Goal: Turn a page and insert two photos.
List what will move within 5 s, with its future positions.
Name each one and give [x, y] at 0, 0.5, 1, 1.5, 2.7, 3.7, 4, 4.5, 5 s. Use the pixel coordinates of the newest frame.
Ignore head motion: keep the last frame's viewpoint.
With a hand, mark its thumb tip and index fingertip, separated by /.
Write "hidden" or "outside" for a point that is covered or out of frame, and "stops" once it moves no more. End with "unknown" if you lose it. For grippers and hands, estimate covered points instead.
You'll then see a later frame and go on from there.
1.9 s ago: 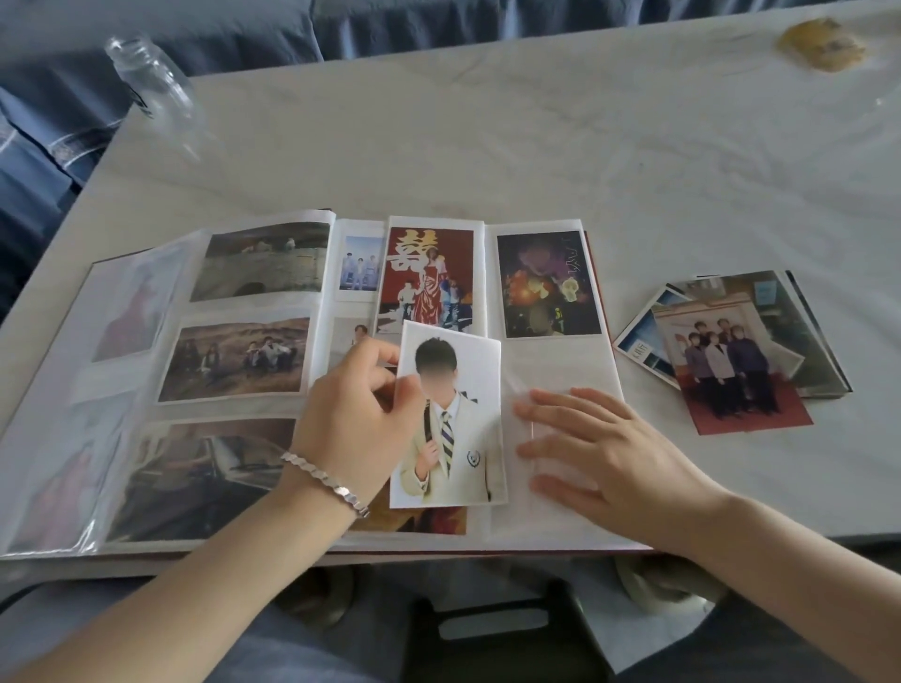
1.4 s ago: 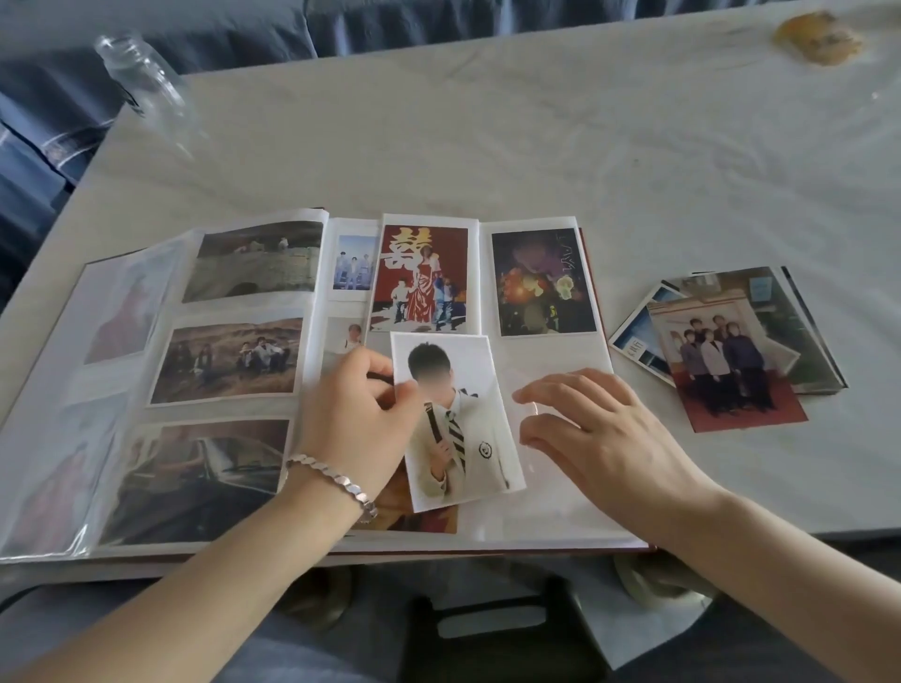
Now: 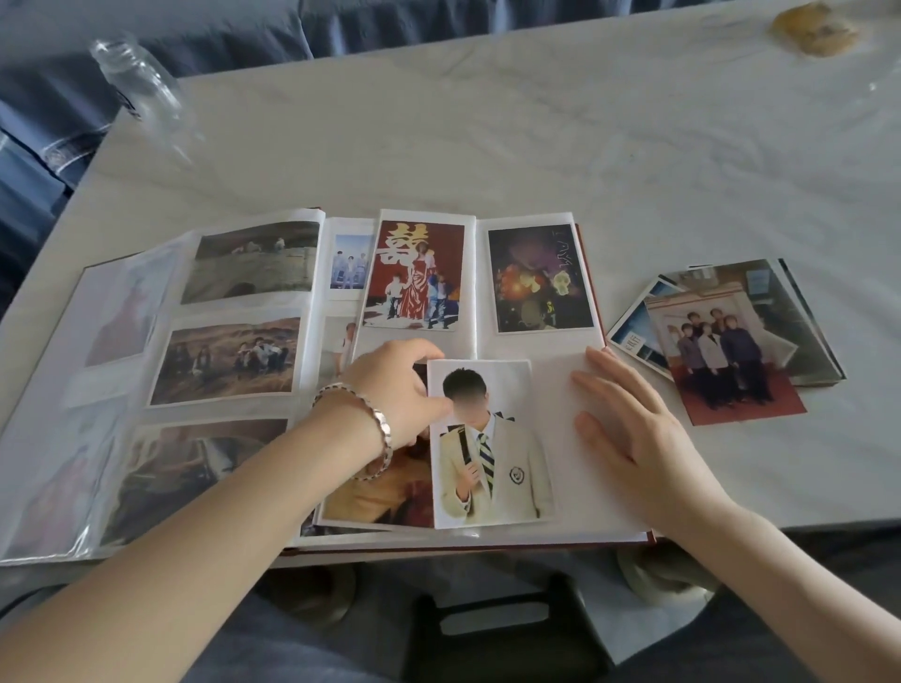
portrait photo of a man in a white blazer: [487, 442] [533, 442] [561, 445] [566, 445] hidden hidden hidden hidden hidden
group photo with red carpet: [722, 353] [722, 353] [722, 353] [722, 353] [722, 353] [731, 321] [678, 321] [714, 303] [542, 280]
wedding couple photo: [643, 330] [643, 330] [643, 330] [643, 330] [643, 330] [662, 294] [610, 277] [650, 323] [650, 323]
left hand: [453, 392]/[450, 350] [490, 392]/[482, 361] [515, 400]/[503, 346] [535, 391]/[495, 338] [423, 325]/[411, 264] [479, 334]/[473, 318] [619, 319]/[620, 329] [613, 265]/[596, 263] [439, 325]/[423, 258]
right hand: [577, 413]/[565, 370] [581, 409]/[569, 365] [604, 395]/[586, 357] [596, 399]/[580, 362] [433, 478]/[409, 412] [674, 354]/[760, 268] [629, 371]/[709, 261] [723, 307]/[738, 270] [571, 270]/[548, 290]

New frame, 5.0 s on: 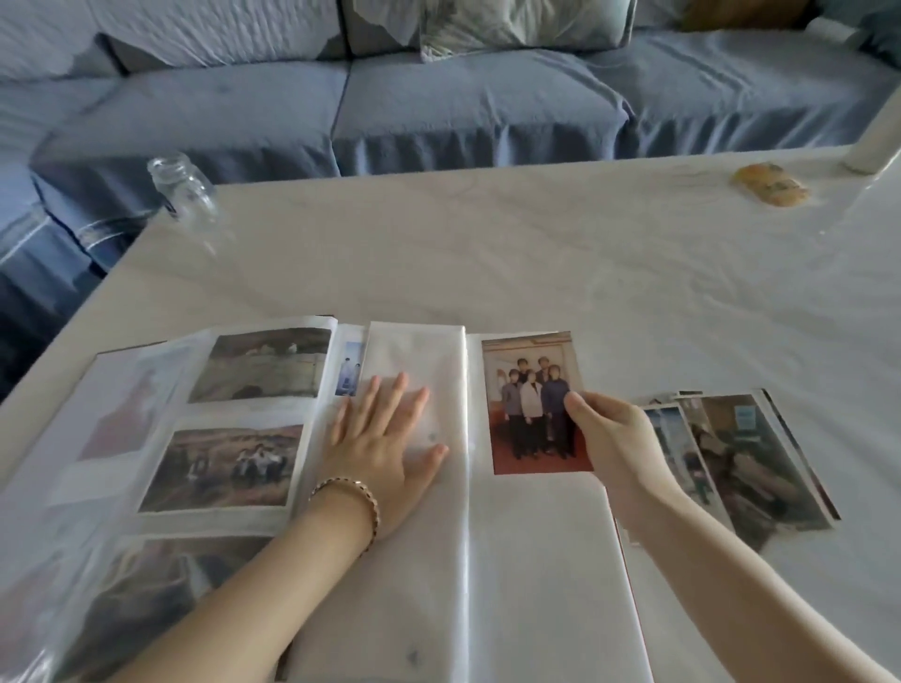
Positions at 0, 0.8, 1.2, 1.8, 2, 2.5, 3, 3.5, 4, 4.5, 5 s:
group photo with red carpet: [536, 403] [517, 347] [497, 358] [517, 383] [525, 369] [481, 385] [469, 392] [427, 392] [407, 388] stops
left hand: [437, 441]/[424, 370] [426, 435]/[421, 369] [427, 437]/[422, 369] [467, 397]/[415, 382] [446, 394]/[414, 347] [431, 393]/[410, 342] [440, 410]/[430, 372] [418, 454]/[369, 369] [417, 451]/[372, 366] stops
right hand: [563, 392]/[542, 411] [544, 361]/[537, 360] [527, 369]/[516, 364] [544, 391]/[534, 390] [552, 386]/[542, 379] [505, 401]/[493, 396] [486, 405]/[476, 409] [472, 389]/[454, 393] [441, 382]/[443, 400] [435, 382]/[452, 383] [452, 387]/[454, 409]

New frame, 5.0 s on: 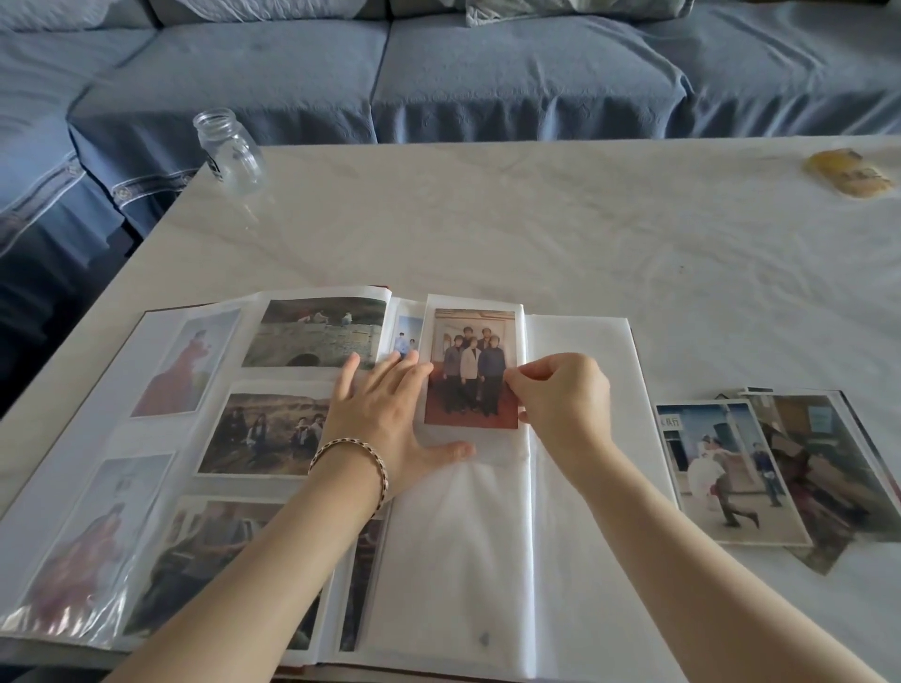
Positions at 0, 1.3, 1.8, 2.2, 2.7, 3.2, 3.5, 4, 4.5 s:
wedding couple photo: [729, 472] [736, 479] [769, 464] [800, 418] [634, 476] [639, 472] [606, 493] [548, 572] [524, 559]
left hand: [481, 434]/[436, 345] [489, 429]/[482, 386] [474, 426]/[480, 377] [540, 464]/[485, 413] [518, 514]/[488, 476] [497, 486]/[478, 494] [493, 496]/[474, 526] [488, 500]/[478, 526] [423, 456]/[399, 413]
right hand: [514, 369]/[514, 393] [707, 465]/[781, 449] [751, 443]/[768, 433] [820, 372]/[813, 381] [651, 450]/[656, 456] [658, 448]/[664, 457] [626, 464]/[629, 473] [573, 524]/[563, 547] [547, 518]/[556, 560]

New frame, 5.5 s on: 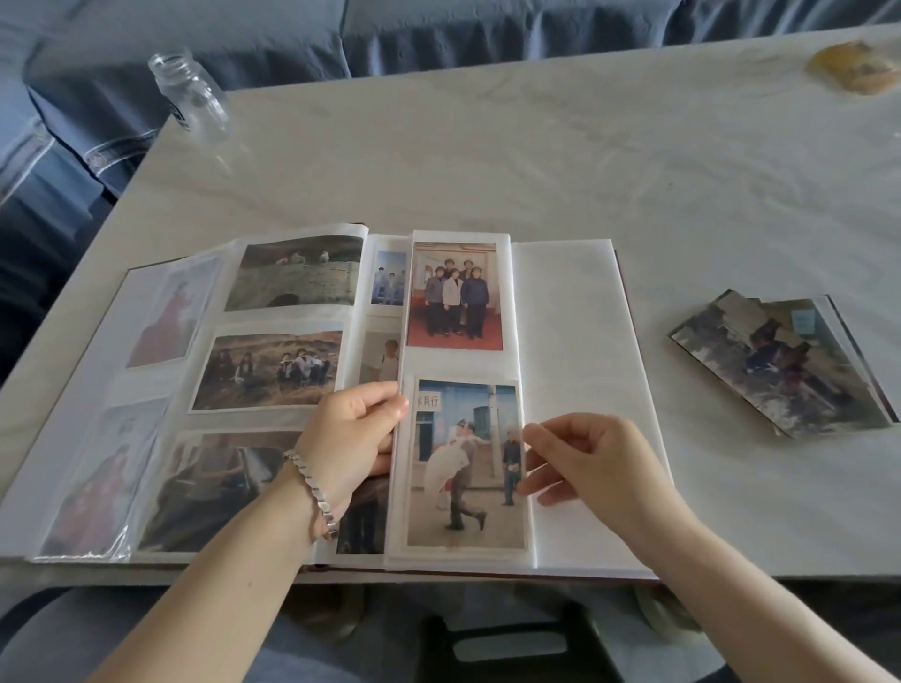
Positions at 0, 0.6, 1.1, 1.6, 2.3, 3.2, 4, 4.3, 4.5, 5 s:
horse rider photo: [757, 362] [757, 362] [757, 362] [757, 362] [757, 362] [757, 362] [757, 362] [757, 362] [757, 362] [740, 342]
left hand: [401, 403]/[404, 381] [404, 407]/[408, 381] [405, 409]/[410, 383] [411, 410]/[412, 384] [487, 393]/[506, 385] [29, 366]/[19, 305] [257, 357]/[252, 307] [273, 339]/[264, 326] [354, 335]/[347, 316] [725, 361]/[676, 348]
right hand: [516, 429]/[511, 445] [502, 428]/[513, 438] [504, 430]/[505, 430] [510, 431]/[526, 412] [570, 392]/[568, 337] [284, 415]/[286, 344] [293, 308]/[308, 247] [378, 289]/[394, 251] [534, 326]/[525, 304] [712, 387]/[799, 306]

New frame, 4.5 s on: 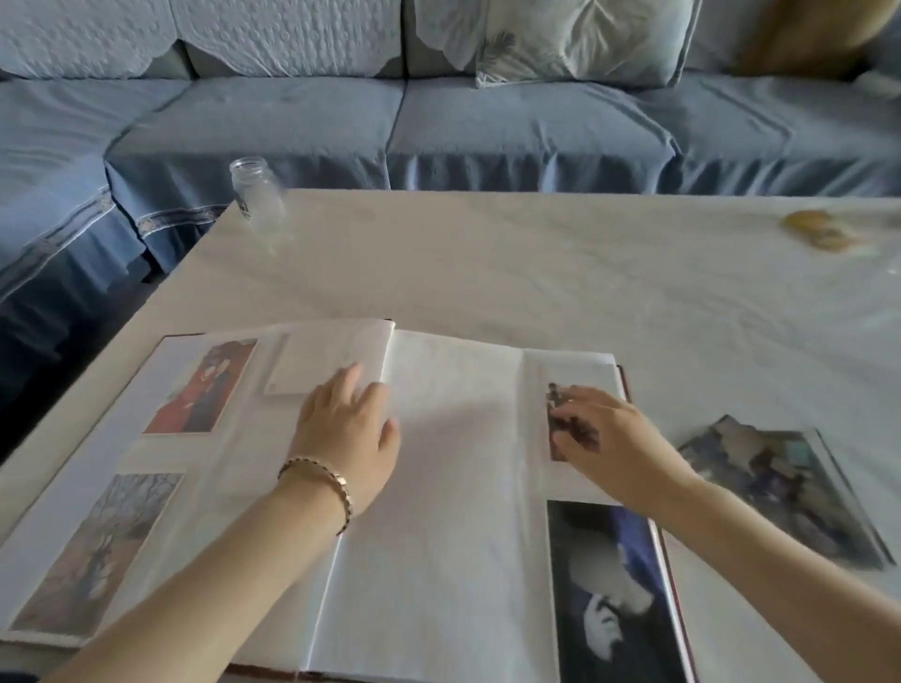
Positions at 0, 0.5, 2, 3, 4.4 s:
horse rider photo: [757, 476] [758, 469] [478, 371] [188, 363] [313, 362]
left hand: [391, 426]/[384, 406] [739, 492]/[690, 470] [446, 370]/[424, 359] [158, 382]/[107, 341] [253, 373]/[260, 366]
right hand: [558, 435]/[549, 412] [725, 513]/[801, 441] [526, 363]/[524, 387] [305, 436]/[294, 401] [328, 449]/[363, 418]

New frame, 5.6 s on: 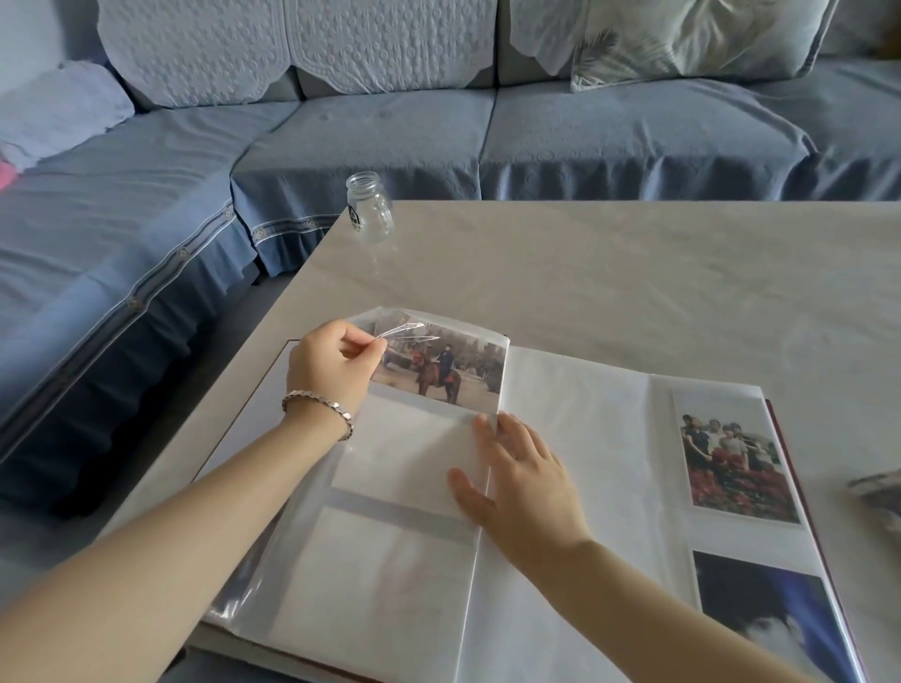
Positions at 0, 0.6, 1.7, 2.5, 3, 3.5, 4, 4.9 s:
photo of a person beside a drum: [883, 500] [883, 500] outside [703, 509] [528, 412] [323, 406] [282, 429] [361, 452]
left hand: [378, 339]/[374, 348] [484, 393]/[506, 362] [680, 470]/[683, 471] [685, 486]/[672, 480] [511, 419]/[467, 408] [315, 433]/[254, 377] [267, 456]/[196, 405] [288, 456]/[300, 422]
right hand: [454, 464]/[480, 428] [453, 469]/[474, 437] outside [762, 506]/[750, 453] [600, 411]/[603, 410] [475, 402]/[457, 366] [470, 395]/[455, 368] [470, 396]/[454, 369]

